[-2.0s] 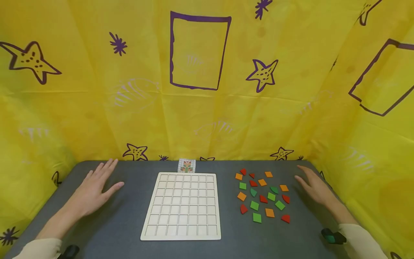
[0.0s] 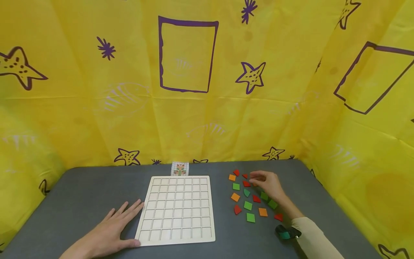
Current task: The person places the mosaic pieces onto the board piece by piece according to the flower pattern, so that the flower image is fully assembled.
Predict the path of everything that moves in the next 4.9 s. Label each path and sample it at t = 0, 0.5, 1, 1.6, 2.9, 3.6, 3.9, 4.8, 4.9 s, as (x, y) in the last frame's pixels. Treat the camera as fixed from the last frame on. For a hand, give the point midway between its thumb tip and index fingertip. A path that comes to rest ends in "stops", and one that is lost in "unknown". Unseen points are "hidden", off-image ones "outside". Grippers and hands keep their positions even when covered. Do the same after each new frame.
red quarter-circle mosaic piece: (246, 184) (246, 184) (245, 183) (245, 182) (219, 177) (200, 181) (194, 184) (187, 187) (188, 187)
right hand: (248, 179) (243, 182) (241, 185) (240, 184) (215, 179) (195, 181) (189, 184) (181, 188) (181, 188)

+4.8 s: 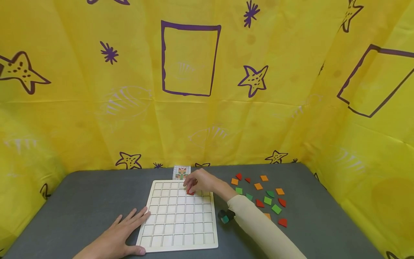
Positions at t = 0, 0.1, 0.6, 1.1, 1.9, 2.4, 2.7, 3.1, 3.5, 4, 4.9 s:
right hand: (183, 192) (183, 192) (183, 193) (184, 194) (200, 184) (219, 180) (229, 178) (241, 176) (245, 180) stops

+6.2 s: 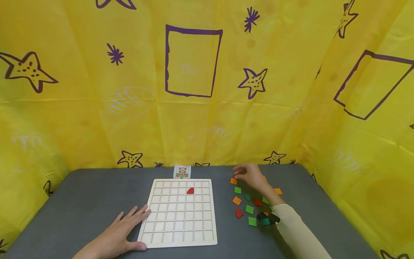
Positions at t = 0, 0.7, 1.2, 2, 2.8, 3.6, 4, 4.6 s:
small red triangle mosaic piece: (234, 176) (218, 179) (199, 185) (185, 187) stops
right hand: (232, 175) (213, 179) (196, 186) (180, 188) (177, 188) (176, 189) (177, 188) (196, 174)

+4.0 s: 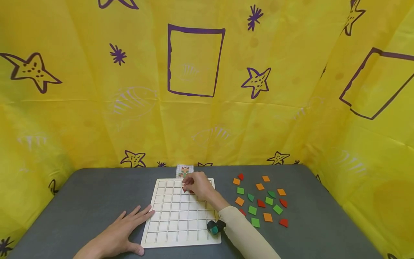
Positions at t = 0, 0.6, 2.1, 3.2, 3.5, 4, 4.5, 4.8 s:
red quarter-circle mosaic piece: (241, 176) (241, 176) (241, 176) (244, 174) (242, 174) (233, 172) (218, 176) (209, 178)
right hand: (179, 188) (199, 174) (237, 175) (240, 175) (239, 175) (229, 174) (213, 177) (204, 179)

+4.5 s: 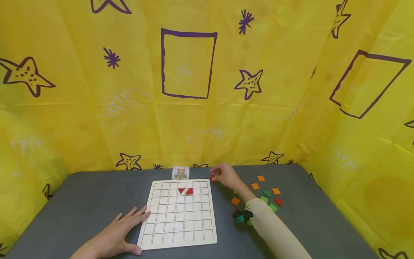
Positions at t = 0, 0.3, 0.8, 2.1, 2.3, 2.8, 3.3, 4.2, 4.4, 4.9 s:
red quarter-circle mosaic piece: (213, 176) (204, 179) (192, 183) (181, 185) (180, 186) (176, 188) (172, 191) stops
right hand: (209, 178) (199, 180) (186, 182) (176, 187) (175, 187) (170, 188) (166, 190) (166, 191) (166, 191) (172, 192)

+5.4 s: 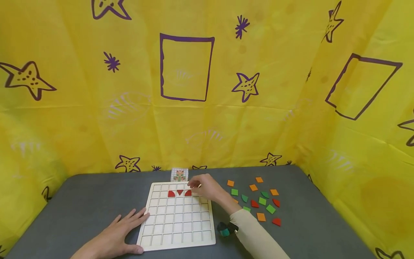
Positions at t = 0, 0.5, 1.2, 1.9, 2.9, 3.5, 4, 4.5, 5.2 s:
orange square mosaic piece: (230, 183) (230, 183) (230, 183) (230, 183) (207, 186) (194, 192) (183, 198) (179, 200) (179, 201)
right hand: (187, 191) (207, 188) (226, 182) (226, 181) (203, 183) (189, 188) (177, 195) (173, 198) (173, 199)

